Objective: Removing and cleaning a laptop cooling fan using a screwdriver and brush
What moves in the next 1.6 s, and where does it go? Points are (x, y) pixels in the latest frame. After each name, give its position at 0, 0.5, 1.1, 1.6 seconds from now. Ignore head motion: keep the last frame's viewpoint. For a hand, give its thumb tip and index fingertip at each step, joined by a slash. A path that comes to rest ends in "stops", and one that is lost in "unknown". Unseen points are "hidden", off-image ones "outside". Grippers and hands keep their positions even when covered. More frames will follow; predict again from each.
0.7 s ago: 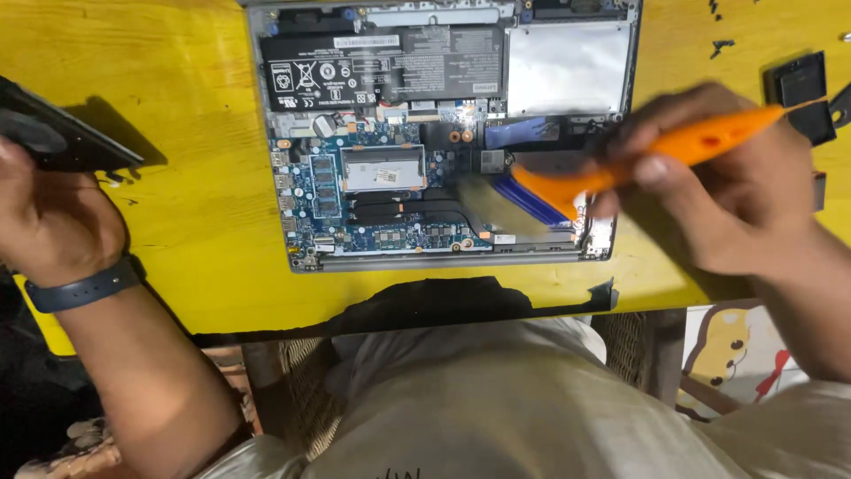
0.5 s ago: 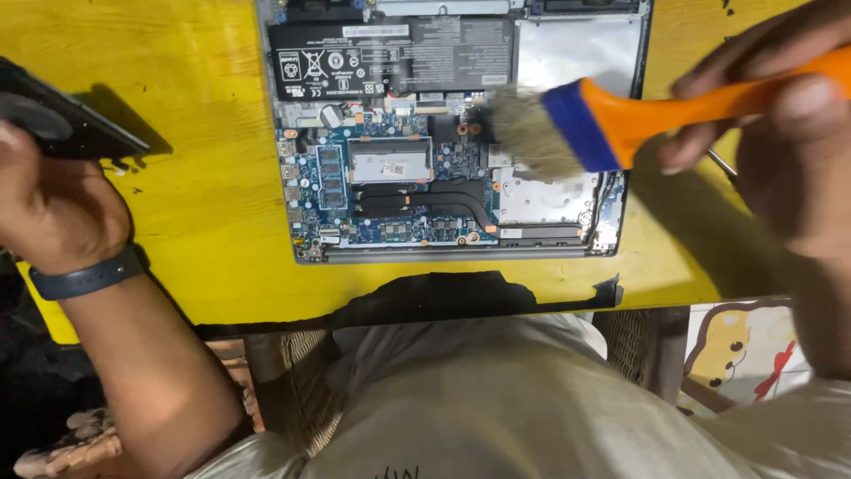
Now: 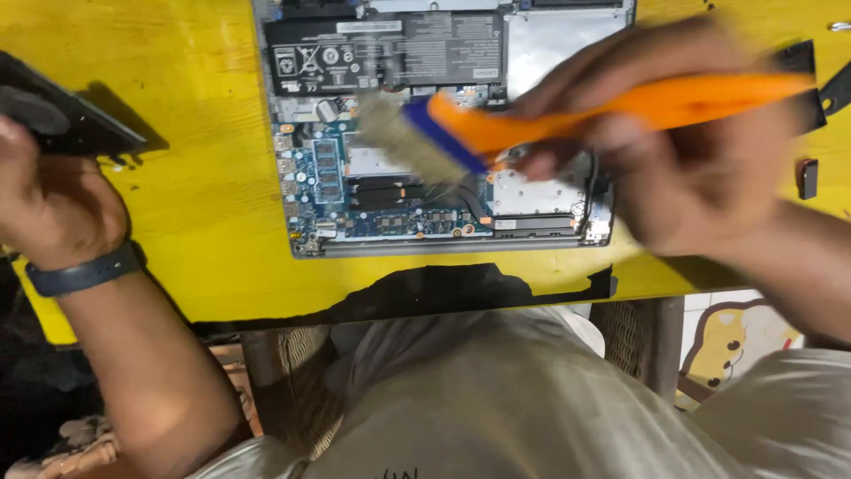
orange-handled brush: (578, 120) (530, 157) (618, 247) (727, 262)
black laptop cooling fan: (56, 113) (36, 111) (43, 103) (45, 103)
left hand: (17, 128)/outside (6, 130)/(3, 127) (3, 126)/(3, 133) (2, 123)/outside
right hand: (599, 131)/(578, 103) (553, 161)/(530, 137) (634, 261)/(646, 261) (713, 269)/(687, 244)

